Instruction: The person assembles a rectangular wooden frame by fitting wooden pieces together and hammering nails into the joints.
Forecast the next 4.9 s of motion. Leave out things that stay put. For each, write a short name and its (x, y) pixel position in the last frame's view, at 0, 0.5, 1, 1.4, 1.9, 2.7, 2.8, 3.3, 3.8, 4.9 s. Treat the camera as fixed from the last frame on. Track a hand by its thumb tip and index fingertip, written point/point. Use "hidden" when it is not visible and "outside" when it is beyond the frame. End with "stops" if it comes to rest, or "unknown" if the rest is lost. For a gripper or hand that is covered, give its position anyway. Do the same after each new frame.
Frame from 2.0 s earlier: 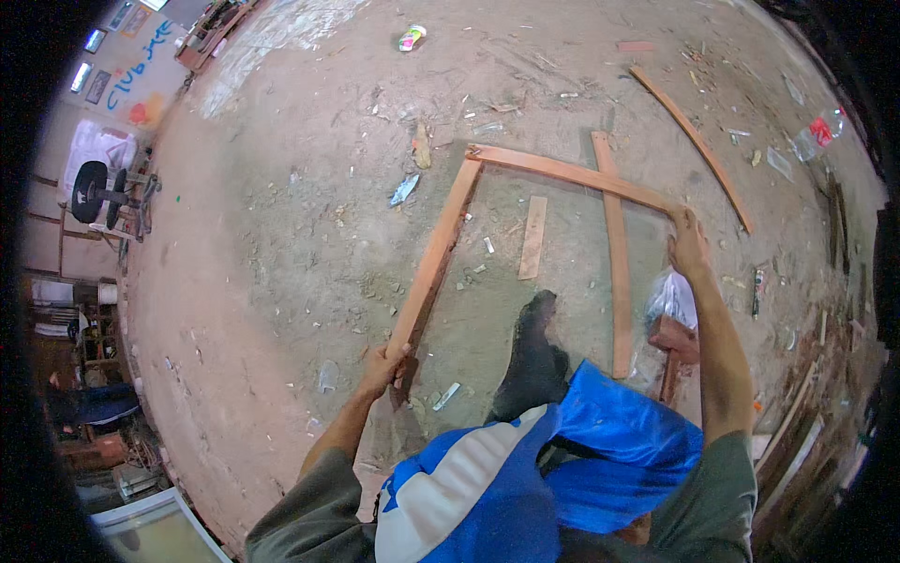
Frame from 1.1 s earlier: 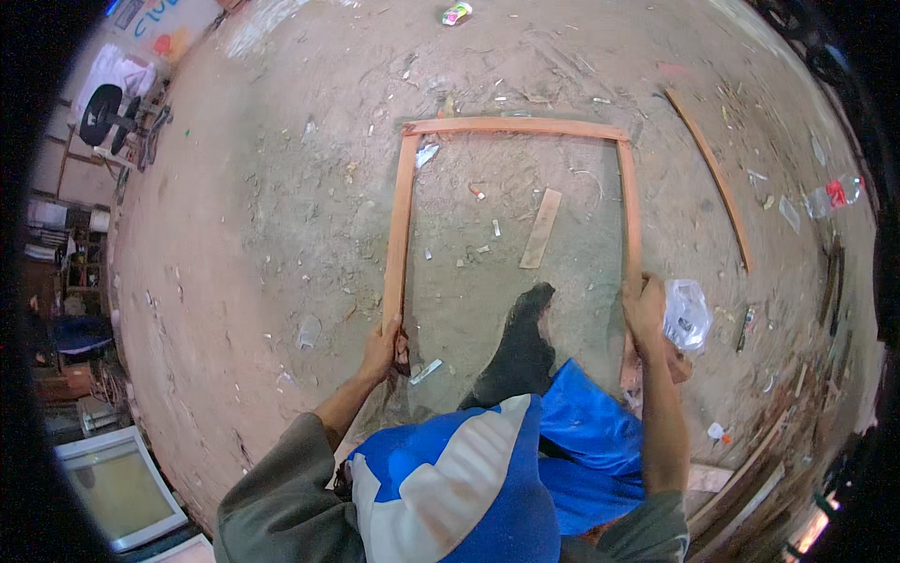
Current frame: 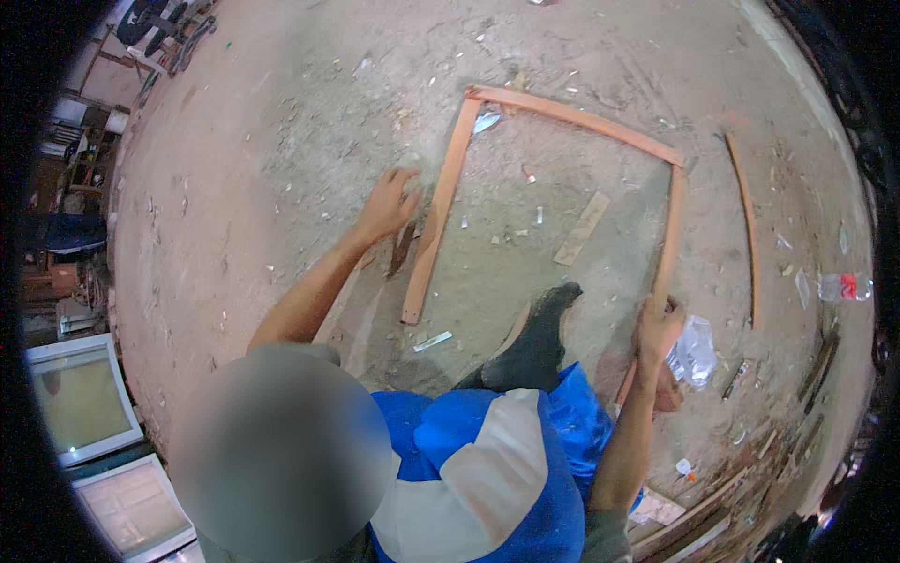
L-shaped wooden frame piece: (484, 93) (499, 99) (479, 98) (473, 95) (473, 95) (482, 99) (494, 104) (512, 121) stops
straight wooden slat: (665, 274) (661, 288) (653, 256) (677, 286) stops
wooden mallet: (668, 391) (668, 391) (668, 391) (668, 391) (668, 391) (654, 385) (655, 391) (617, 104) (530, 65) (605, 174)
left hand: (416, 193)/(414, 173) (486, 103)/(492, 88) (539, 140)/(524, 98) (531, 136)/(515, 99) (446, 108)/(429, 87) (474, 123)/(454, 115) (486, 133)/(467, 122) (510, 164)/(491, 142) stops
right hand: (651, 299)/(670, 298) (641, 341)/(660, 345) (641, 335)/(663, 334) (643, 332)/(663, 327) (631, 419)/(645, 430) (634, 402)/(631, 399) (629, 412)/(633, 406) (621, 169)/(636, 150) (537, 110)/(540, 114) (604, 223)/(616, 207)

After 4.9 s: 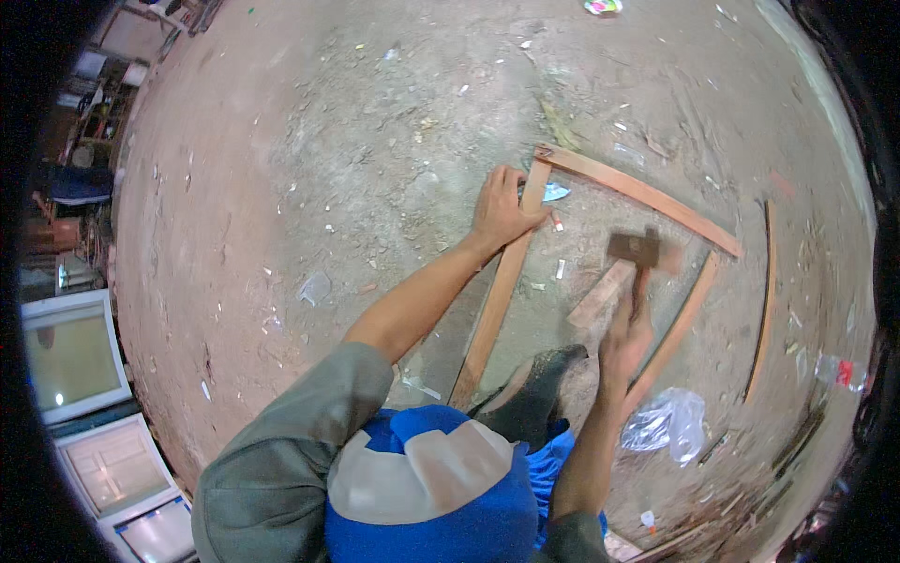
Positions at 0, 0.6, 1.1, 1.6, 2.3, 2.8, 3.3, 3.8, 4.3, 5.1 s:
L-shaped wooden frame piece: (553, 155) (657, 144) (706, 393) (679, 488) (678, 499) (718, 417) (563, 104) (469, 91) (480, 114) (483, 81)
straight wooden slat: (671, 342) (671, 342) (671, 342) (671, 342) (671, 342) (671, 342) (671, 342) (671, 342) (671, 342) (697, 340)
wooden mallet: (644, 258) (652, 449) (668, 499) (668, 499) (668, 499) (668, 499) (646, 426) (643, 423) (647, 416) (652, 424)
left hand: (540, 205)/(523, 179) (609, 239)/(614, 205) (625, 428)/(659, 415) (595, 489)/(641, 482) (600, 502)/(643, 487) (629, 458)/(654, 431) (540, 161)/(552, 170) (452, 123)/(451, 130) (457, 287)/(447, 249) (430, 226)/(423, 208)
right hand: (628, 298)/(643, 278) (657, 440)/(691, 438) (719, 391)/(771, 376) (712, 397)/(749, 399) (727, 401)/(750, 405) (727, 382)/(783, 376) (616, 420)/(648, 428) (610, 424)/(649, 425) (582, 443)/(597, 443) (643, 388)/(664, 373)

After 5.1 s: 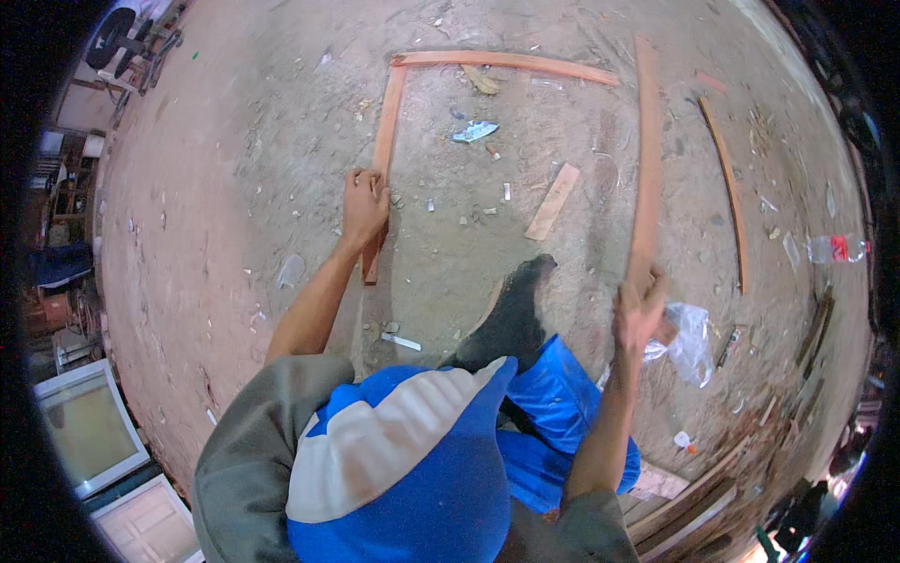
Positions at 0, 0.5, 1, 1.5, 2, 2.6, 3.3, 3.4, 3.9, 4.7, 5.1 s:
straight wooden slat: (647, 197) (614, 190) (608, 190) (604, 182) (604, 182) (604, 182) (604, 182) (604, 182) (604, 182) (600, 238) (601, 237)
clear plastic bag: (686, 339) (686, 339) (686, 339) (686, 339) (673, 331) (664, 331) (680, 340) (681, 346) (675, 357) stops
left hand: (385, 189)/(376, 174) (407, 179)/(399, 155) (426, 213)/(421, 189) (472, 213)/(461, 211) (551, 294)/(559, 277) (539, 282)/(548, 261) (582, 129)/(572, 104) (590, 104)/(580, 79) (610, 83)/(591, 61) (610, 147)/(597, 117) (537, 115)/(536, 95)
right hand: (623, 282)/(641, 266) (602, 271)/(619, 264) (594, 293)/(612, 282) (610, 385)/(621, 383) (697, 341)/(699, 331) (680, 335)/(679, 333) (696, 356)/(705, 350) (712, 366)/(723, 360) (706, 401)/(716, 387) (677, 427)/(683, 427) (700, 432)/(700, 432)

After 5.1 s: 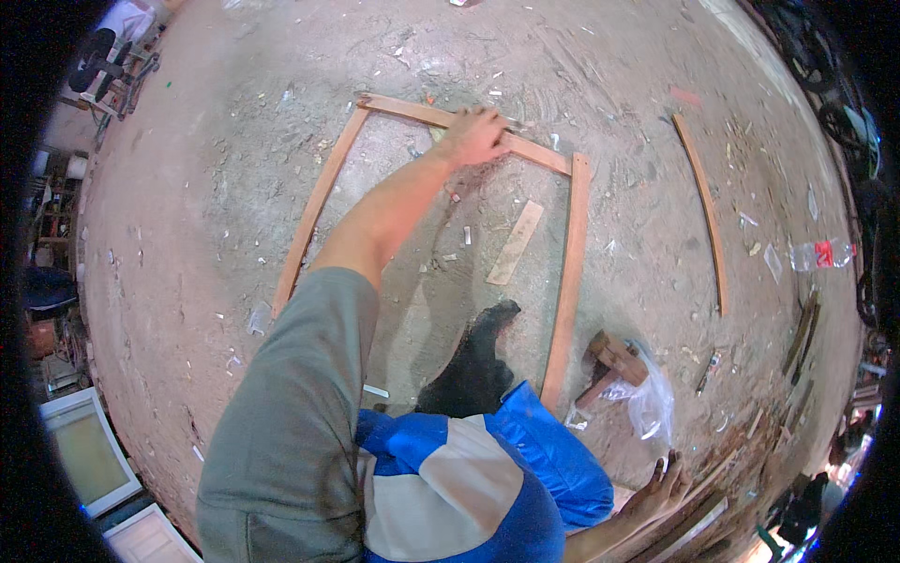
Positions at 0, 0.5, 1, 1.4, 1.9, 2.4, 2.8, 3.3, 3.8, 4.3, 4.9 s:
L-shaped wooden frame piece: (377, 103) (368, 120) (347, 151) (318, 202) (289, 290) stops
straight wooden slat: (571, 274) (571, 274) (569, 278) (564, 325) (542, 360) (536, 352) (533, 348) (533, 349) (529, 346) (524, 340) (517, 305)
left hand: (504, 152)/(503, 130) (454, 146)/(462, 131) (436, 165)/(440, 148) (408, 210)/(409, 191) (374, 290)/(369, 272) (465, 272)/(475, 246) (505, 276)/(516, 254) (512, 271)/(524, 253) (508, 270)/(520, 251) (506, 270)/(514, 254) (508, 264)/(509, 253)
right hand: (678, 465)/(678, 464) (635, 440)/(638, 440) (550, 361)/(574, 361) (566, 406)/(588, 399) (563, 435)/(580, 437) (526, 335)/(546, 333) (520, 329)/(547, 333) (521, 332)/(544, 334) (529, 281)/(535, 272) (511, 262)/(521, 260) (515, 261)/(521, 264)

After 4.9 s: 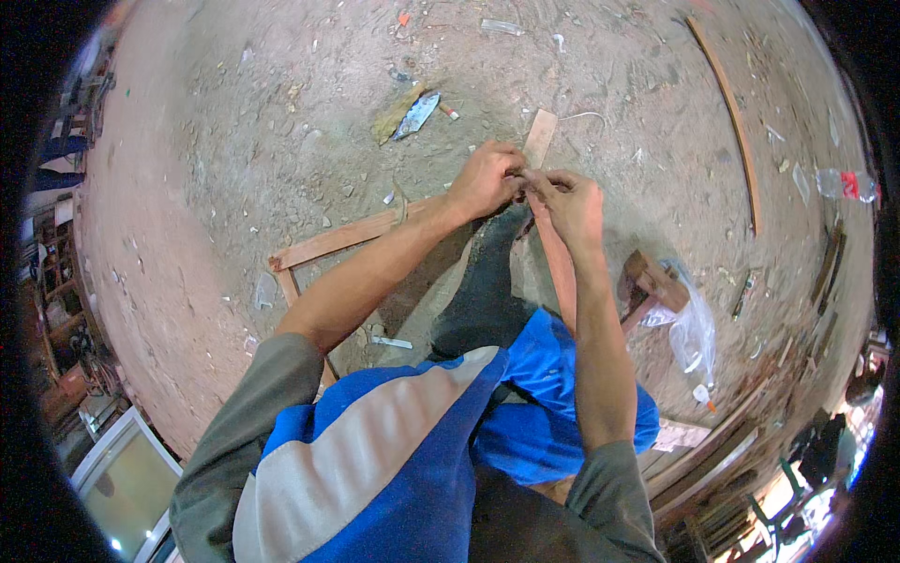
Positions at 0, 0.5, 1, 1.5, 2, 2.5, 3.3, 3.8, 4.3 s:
wooden mallet: (654, 286) (653, 285) (623, 259) (569, 175) (569, 185) (563, 179) (573, 182) (551, 176) (557, 175)
right hand: (532, 178)/(538, 180) (628, 310)/(648, 316) (607, 289)/(613, 287) (554, 232)/(574, 207) (549, 242)/(563, 219) (553, 228)/(570, 205) (549, 233)/(564, 212) (550, 229)/(562, 213) (552, 227)/(557, 226)

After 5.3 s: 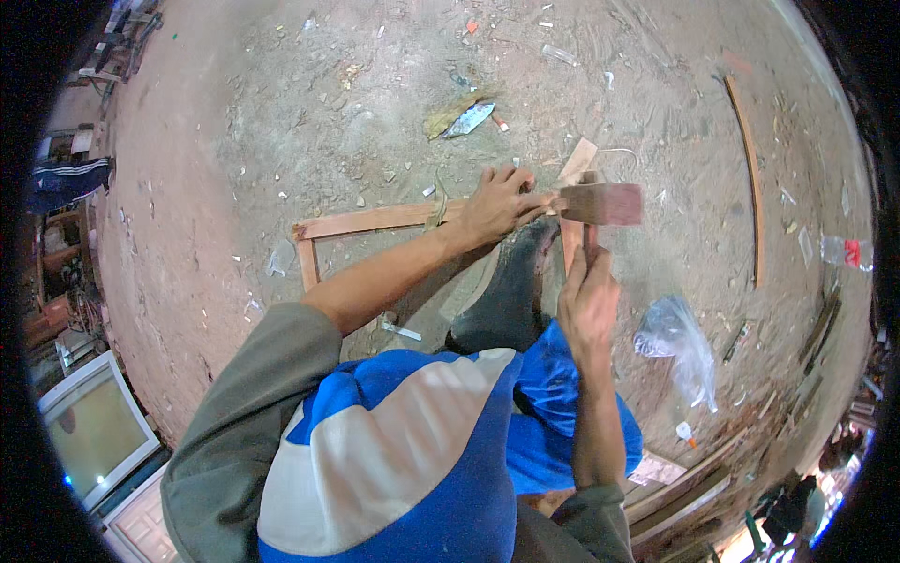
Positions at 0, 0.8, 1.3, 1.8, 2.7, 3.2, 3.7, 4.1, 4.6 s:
L-shaped wooden frame piece: (312, 228) (313, 228) (319, 227) (319, 227) (316, 230) (332, 225) stops
wooden mallet: (598, 208) (623, 204) (619, 249) (614, 241) (602, 243) (617, 256) (631, 241) (659, 221) (676, 246)
left hand: (542, 216)/(545, 201) (545, 218)/(554, 200) (563, 207)/(566, 196) (557, 203)/(562, 195) (558, 199)/(564, 192) (580, 210)/(578, 200) (591, 213)/(586, 202) (588, 223)/(582, 207) (594, 224)/(585, 205)
right hand: (576, 257)/(583, 252) (597, 249)/(609, 242) (600, 286)/(599, 293) (586, 274)/(594, 281) (568, 273)/(591, 270) (577, 279)/(601, 279) (613, 275)/(611, 281) (633, 257)/(633, 258) (626, 265)/(636, 261)

